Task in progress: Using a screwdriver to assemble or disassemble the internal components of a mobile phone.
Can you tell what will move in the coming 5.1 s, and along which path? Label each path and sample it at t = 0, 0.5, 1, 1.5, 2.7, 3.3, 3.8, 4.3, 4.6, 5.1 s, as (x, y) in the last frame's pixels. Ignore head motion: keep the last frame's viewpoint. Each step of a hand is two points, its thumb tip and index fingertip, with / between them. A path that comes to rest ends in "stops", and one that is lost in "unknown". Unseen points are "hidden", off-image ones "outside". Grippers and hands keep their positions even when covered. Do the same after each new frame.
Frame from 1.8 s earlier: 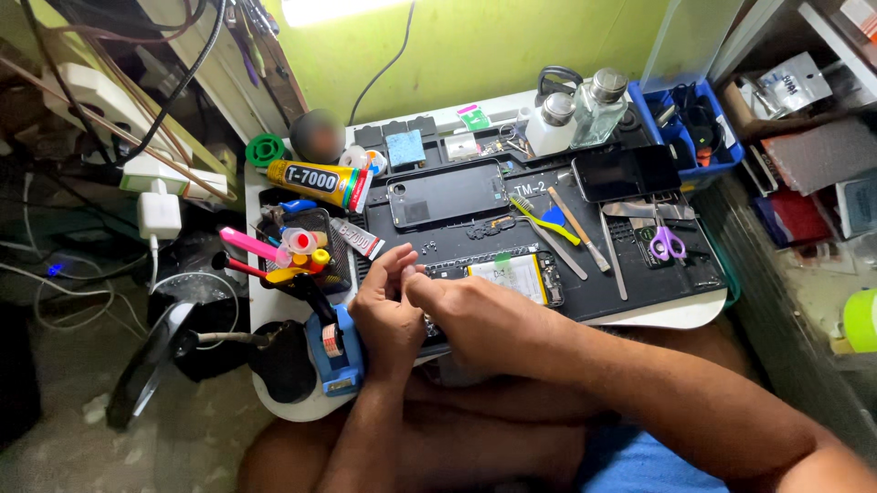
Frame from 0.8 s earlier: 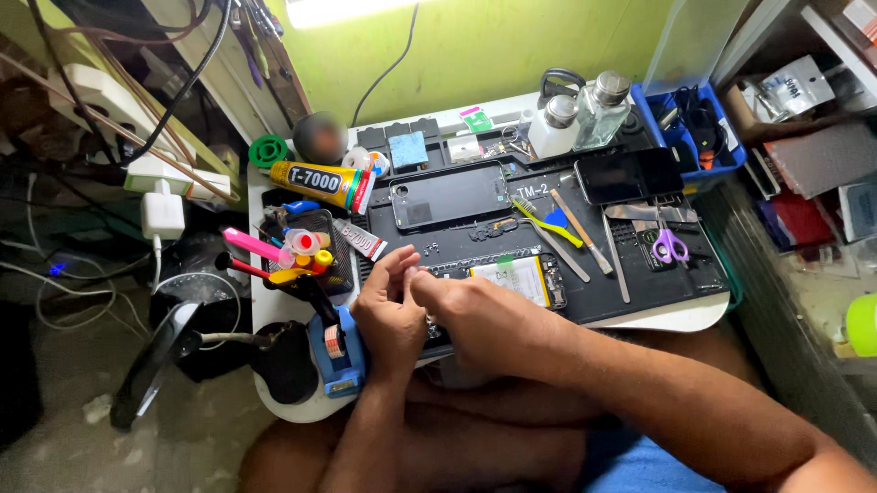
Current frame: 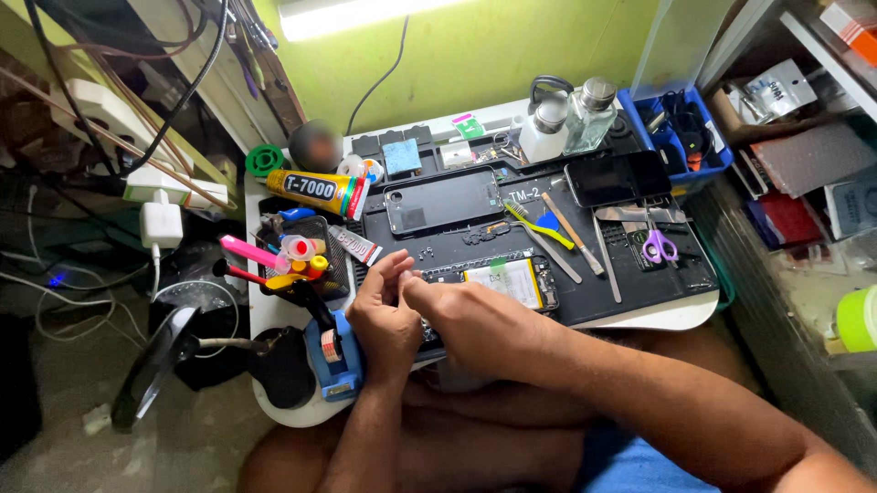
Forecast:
black and silver precision screwdriver: hidden hidden hidden hidden (494, 262) (504, 261) (507, 258) (506, 260) (512, 239) (506, 232)
left hand: (403, 274)/(406, 255) (403, 273)/(404, 256) (405, 274)/(408, 255) (407, 275)/(410, 259) (405, 280)/(408, 263) (410, 259)/(416, 253) (418, 256)/(414, 256) (406, 243)/(407, 246) (433, 259)/(432, 262) (451, 262)/(444, 255)
right hand: (442, 329)/(418, 309) (448, 338)/(418, 316) (439, 328)/(416, 310) (440, 326)/(422, 300) (482, 271)/(498, 231) (494, 261)/(513, 227) (495, 261)/(511, 227) (497, 259)/(513, 223) (514, 232)/(528, 210) (505, 231)/(526, 202)

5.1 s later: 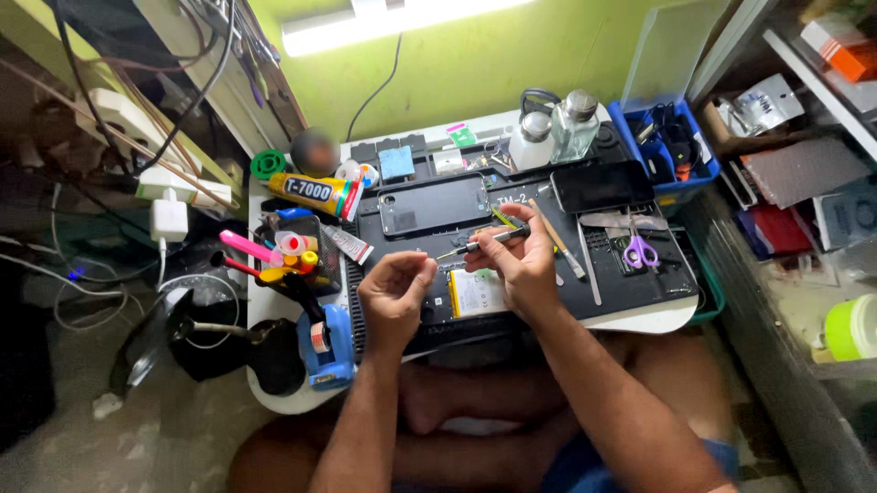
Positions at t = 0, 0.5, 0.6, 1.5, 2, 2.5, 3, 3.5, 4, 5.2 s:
black and silver precision screwdriver: (486, 241) (482, 253) (482, 253) (484, 253) (482, 254) (481, 255) (482, 255) (481, 256) (481, 254) (455, 287)
left hand: (433, 267)/(427, 261) (433, 273)/(430, 267) (433, 274)/(430, 266) (435, 273)/(432, 263) (436, 273)/(433, 263) (434, 273)/(432, 263) (434, 275)/(432, 265) (435, 276)/(433, 265) (438, 276)/(438, 265) (435, 309)/(433, 306)
right hand: (484, 240)/(506, 213) (479, 250)/(498, 220) (479, 251)/(497, 221) (479, 254)/(496, 221) (478, 256)/(493, 223) (478, 255)/(493, 224) (479, 255)/(495, 224) (478, 255)/(494, 224) (476, 250)/(492, 225) (449, 294)/(436, 251)

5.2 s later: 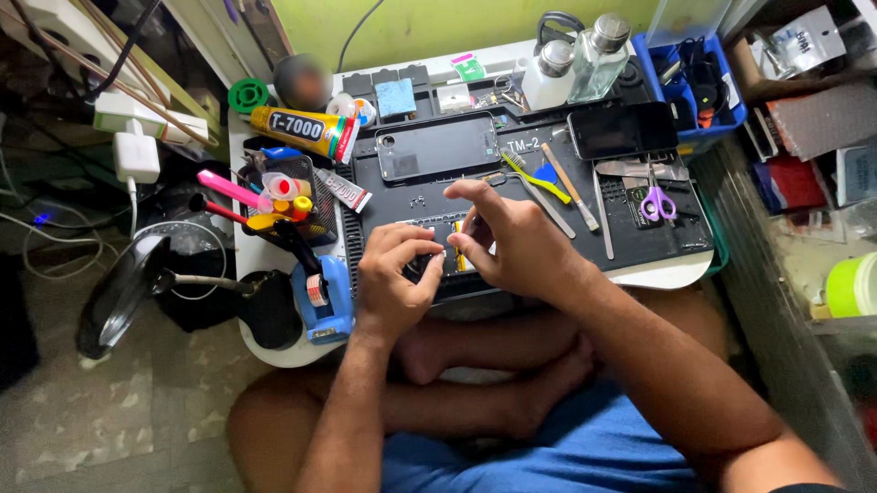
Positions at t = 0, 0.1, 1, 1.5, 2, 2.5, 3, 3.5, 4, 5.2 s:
right hand: (459, 238)/(446, 190) (456, 239)/(444, 193) (443, 253)/(431, 231) (440, 249)/(433, 233) (441, 253)/(443, 238) (450, 248)/(449, 230) (439, 260)/(435, 239) (441, 256)/(447, 241) (448, 260)/(438, 246) (436, 270)/(419, 223)

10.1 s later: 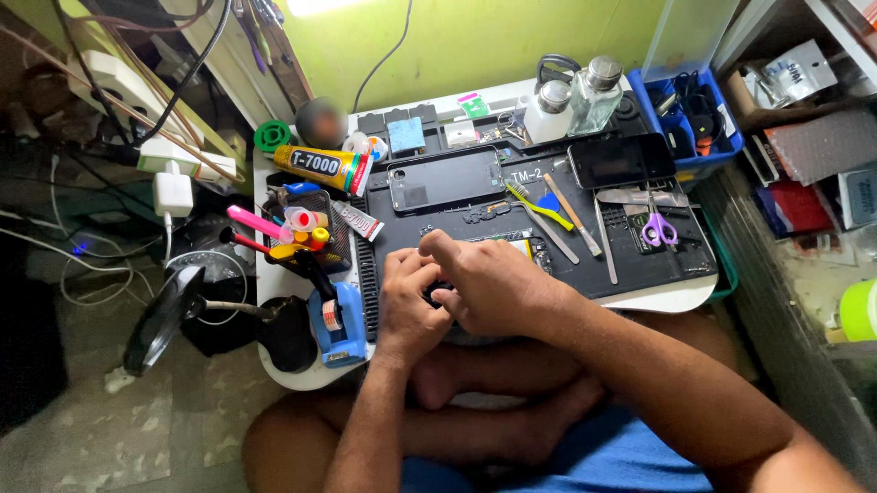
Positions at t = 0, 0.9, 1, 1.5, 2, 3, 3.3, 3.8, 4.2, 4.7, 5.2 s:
black and silver precision screwdriver: hidden hidden hidden hidden (454, 256) (460, 205) (475, 207) (482, 212) (488, 219) stops
left hand: (465, 291)/(450, 288) (463, 292)/(451, 288) (462, 291)/(451, 287) (478, 300)/(454, 269) (476, 304)/(450, 254) (418, 260)/(414, 238) (438, 246)/(420, 221) (443, 238)/(439, 234) stops
right hand: (439, 295)/(427, 255) (449, 278)/(441, 260) (448, 278)/(441, 261) (454, 278)/(452, 270) (459, 265)/(457, 248) (444, 201)/(457, 179) (464, 193)/(480, 176) (474, 199)/(491, 182) (475, 212)/(495, 188) stops

